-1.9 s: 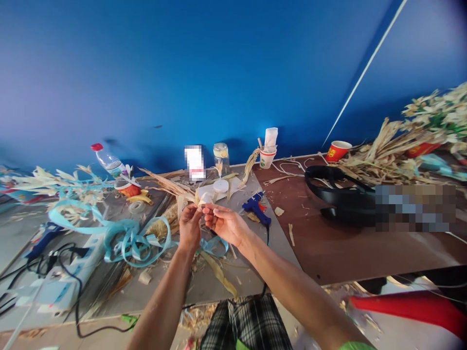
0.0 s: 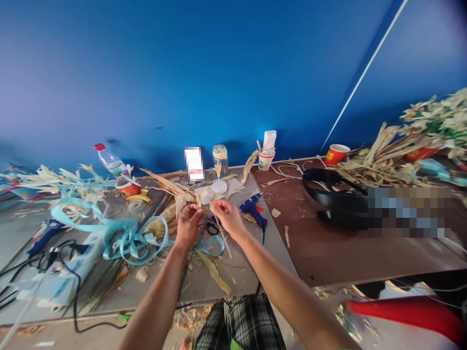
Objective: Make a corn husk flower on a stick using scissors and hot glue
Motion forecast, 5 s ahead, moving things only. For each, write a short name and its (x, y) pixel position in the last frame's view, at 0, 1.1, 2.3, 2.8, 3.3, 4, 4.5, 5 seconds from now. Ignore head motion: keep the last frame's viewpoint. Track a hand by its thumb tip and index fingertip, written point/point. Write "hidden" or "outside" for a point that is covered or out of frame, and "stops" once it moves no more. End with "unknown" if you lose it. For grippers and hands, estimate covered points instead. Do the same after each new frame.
left hand: (202, 210)/(198, 209) (205, 212)/(205, 211) (204, 216)/(206, 215) (203, 216)/(206, 213) (207, 214)/(210, 210) (202, 211)/(204, 211) (201, 208)/(198, 213) (194, 207)/(195, 211)
right hand: (212, 207)/(211, 205) (206, 216)/(207, 222) (205, 220)/(210, 225) (207, 220)/(208, 222) (206, 216)/(207, 221) (227, 200)/(226, 197) (220, 199)/(222, 208) (228, 201)/(225, 202)

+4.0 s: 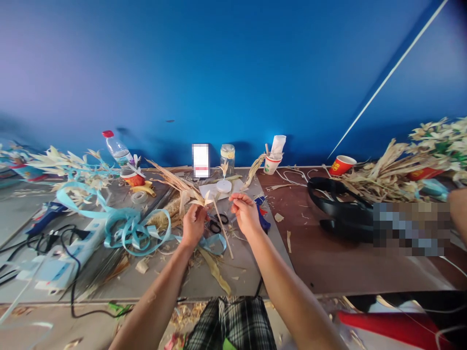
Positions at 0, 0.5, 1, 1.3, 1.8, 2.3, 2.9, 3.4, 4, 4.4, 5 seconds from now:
small corn husk flower: (203, 200) (202, 197) (197, 195) (196, 194) (194, 195) (195, 198) (196, 199) (196, 199) (192, 197) (198, 201) (200, 203)
thin wooden stick: (223, 229) (223, 229) (223, 229) (223, 229) (223, 229) (223, 229) (223, 229) (232, 206) (223, 213) stops
narrow corn husk strip: hidden hidden hidden hidden hidden hidden (227, 184) (242, 184) (230, 182) (223, 192) (211, 200)
left hand: (208, 207)/(209, 208) (207, 205)/(203, 209) (200, 203)/(200, 206) (199, 203)/(198, 207) (197, 202)/(198, 205) (201, 203)/(200, 207) (202, 205)/(204, 206) (202, 204)/(204, 207) (201, 203)/(201, 209) (208, 205)/(208, 203) (210, 206)/(210, 215)
right hand: (234, 199)/(233, 196) (228, 198)/(228, 206) (235, 200)/(231, 201) (236, 199)/(232, 199) (236, 204)/(230, 205) (232, 195)/(227, 196) (221, 195)/(217, 195) (246, 182)/(248, 186) (230, 193)/(235, 196) (220, 202)/(225, 203) (216, 205)/(215, 206)

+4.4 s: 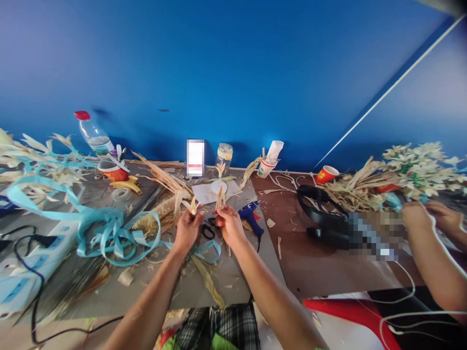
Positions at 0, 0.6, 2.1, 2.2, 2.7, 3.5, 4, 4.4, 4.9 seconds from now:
small corn husk flower: (193, 206) (195, 209) (183, 206) (181, 206) (175, 206) (169, 209) (172, 206) (175, 206) (179, 207)
black-handled scissors: (208, 227) (208, 227) (208, 227) (208, 227) (207, 230) (214, 221) (220, 214) (214, 224) (217, 225)
narrow corn husk strip: (220, 198) (207, 206) (207, 203) (201, 201) (198, 199) (196, 200) (199, 200) (200, 204) (204, 208)
left hand: (204, 212)/(202, 208) (206, 213)/(205, 222) (197, 208)/(194, 210) (196, 208)/(193, 209) (193, 208)/(190, 210) (190, 210)/(185, 210) (192, 211)/(188, 210) (196, 212)/(193, 211) (201, 214)/(198, 213)
right hand: (217, 209)/(221, 210) (213, 213)/(211, 212) (237, 198)/(235, 209) (232, 201)/(231, 205) (210, 232)/(212, 224) (216, 230)/(213, 222) (218, 225)/(213, 214) (208, 233)/(207, 223) (210, 233)/(211, 224)

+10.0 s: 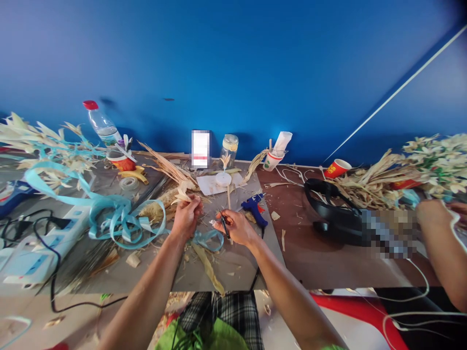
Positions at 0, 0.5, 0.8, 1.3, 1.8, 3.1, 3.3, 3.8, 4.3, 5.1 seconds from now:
small corn husk flower: (182, 194) (184, 196) (185, 198) (188, 198) (162, 198) (199, 215) (195, 212) (190, 215) (194, 214) (201, 212)
black-handled scissors: (222, 219) (222, 221) (225, 215) (228, 212) (234, 208) (234, 206) stops
narrow corn husk strip: (203, 197) (204, 197) (205, 198) (205, 197) (182, 189) hidden hidden hidden hidden hidden
wide corn husk piece: hidden hidden hidden hidden hidden hidden hidden (184, 203) (200, 202) (227, 201)
left hand: (203, 197)/(199, 197) (203, 200)/(198, 198) (204, 201)/(201, 199) (208, 200)/(205, 203) (181, 191)/(181, 197) (199, 216)/(203, 210) (195, 210)/(200, 202) (188, 216)/(194, 208) unknown
right hand: (214, 225)/(217, 222) (214, 227)/(217, 224) (217, 221)/(218, 218) (220, 216)/(221, 212) (227, 210)/(228, 205) (227, 210)/(228, 205) (227, 210)/(229, 204) (227, 209)/(229, 204) (229, 210)/(229, 202) (226, 209)/(229, 200)

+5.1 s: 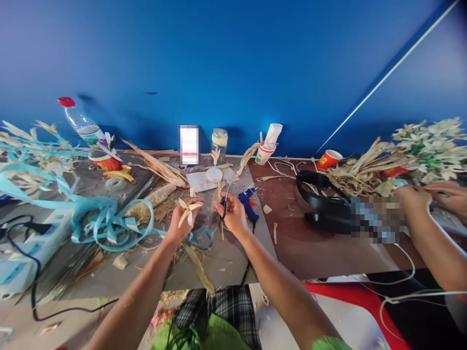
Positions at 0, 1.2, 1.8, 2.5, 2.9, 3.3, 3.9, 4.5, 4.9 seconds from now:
small corn husk flower: (189, 210) (182, 207) (184, 208) (177, 204) (172, 202) (174, 205) (177, 206) (184, 211) (187, 205)
black-handled scissors: (225, 201) (215, 214) (216, 211) (214, 211) (210, 215) (216, 215) (213, 218) (227, 199) (228, 200)
wide corn husk piece: (216, 197) (202, 196) (204, 198) (197, 197) (193, 197) (193, 198) (196, 200) (208, 202) (210, 202)
right hand: (214, 205)/(219, 196) (207, 217)/(207, 209) (207, 214)/(208, 209) (206, 215)/(208, 212) (203, 220)/(206, 217) (206, 219)/(208, 214) (203, 225)/(207, 220) (215, 206)/(218, 200) (216, 205)/(220, 198)

